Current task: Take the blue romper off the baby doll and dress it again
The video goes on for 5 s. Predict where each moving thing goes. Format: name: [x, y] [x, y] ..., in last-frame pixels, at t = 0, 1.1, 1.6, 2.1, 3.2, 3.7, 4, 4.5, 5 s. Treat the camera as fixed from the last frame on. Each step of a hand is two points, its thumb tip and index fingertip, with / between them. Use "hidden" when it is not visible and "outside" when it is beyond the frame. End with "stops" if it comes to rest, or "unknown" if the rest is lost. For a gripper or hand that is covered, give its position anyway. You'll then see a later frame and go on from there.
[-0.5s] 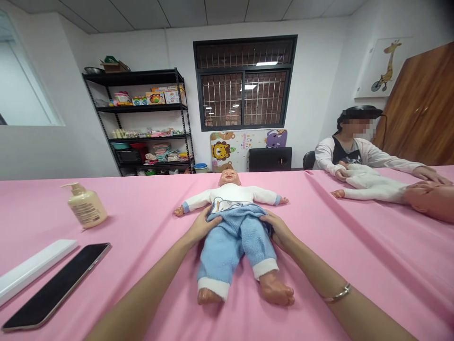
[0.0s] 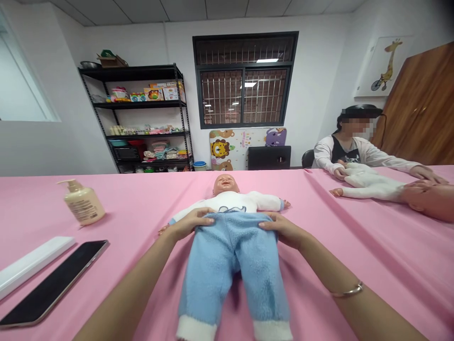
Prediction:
baby doll in white top: [233, 224] [238, 219] [240, 223] [238, 227] [239, 227] [239, 227] [238, 228] [237, 232] [233, 232]
blue elephant romper: [235, 250] [239, 242] [244, 244] [242, 253] [243, 254] [242, 249] [242, 250] [242, 258] [239, 256]
left hand: [215, 222]/[219, 216] [221, 220]/[224, 215] [215, 218]/[214, 213] [220, 211]/[226, 215] [205, 213]/[209, 211] [213, 218]/[214, 206] [214, 214]/[215, 204] [215, 213]/[213, 198] [217, 221]/[219, 220]
right hand: [260, 224]/[250, 222] [263, 211]/[255, 214] [264, 211]/[260, 213] [266, 214]/[261, 212] [264, 210]/[268, 208] [229, 200]/[224, 196] unknown

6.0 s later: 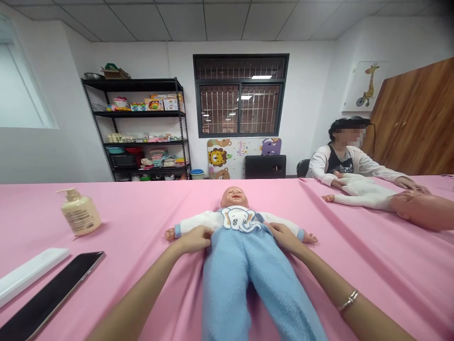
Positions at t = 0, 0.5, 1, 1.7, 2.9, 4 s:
baby doll in white top: [240, 237] [236, 228] [237, 238] [235, 234] [236, 238] [237, 238]
blue elephant romper: [245, 261] [238, 255] [241, 262] [241, 261] [244, 269] [243, 269]
right hand: [263, 226]/[266, 237] [266, 225]/[259, 224] [265, 224]/[264, 227] [269, 223]/[268, 224] [271, 228]/[260, 211] [272, 216]/[273, 220]

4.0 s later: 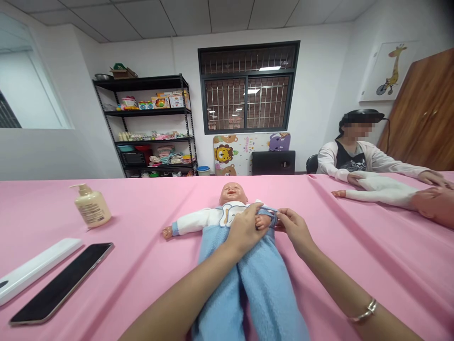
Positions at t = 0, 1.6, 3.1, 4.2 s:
blue elephant romper: [243, 263] [242, 262] [240, 258] [237, 255]
left hand: [267, 228]/[264, 207] [276, 230]/[273, 213] [211, 221]/[209, 228] [208, 219]/[203, 231]
right hand: [274, 212]/[276, 216] [267, 216]/[267, 216] [266, 226]/[265, 232] [233, 243]/[238, 248]

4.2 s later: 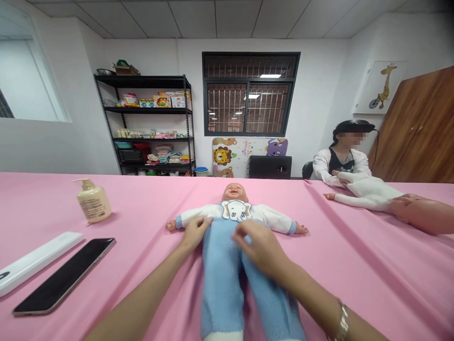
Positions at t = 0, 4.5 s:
baby doll in white top: [236, 229] [213, 221]
blue elephant romper: [238, 254] [216, 249]
right hand: [237, 241]/[241, 245] [227, 188]/[221, 184]

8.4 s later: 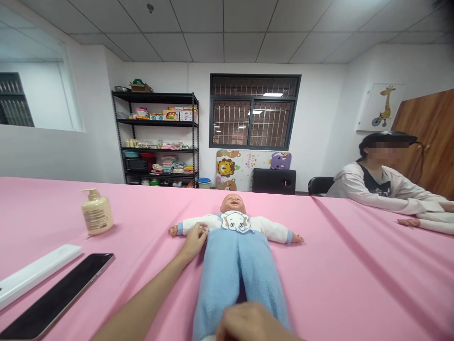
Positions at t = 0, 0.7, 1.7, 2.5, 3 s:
left hand: [208, 231]/[207, 228] [206, 226]/[206, 229] [209, 236]/[210, 240] [208, 240]/[213, 238] [207, 240]/[213, 236]
right hand: [222, 337]/[225, 335] [270, 240]/[269, 239] [269, 247]/[268, 247] stops

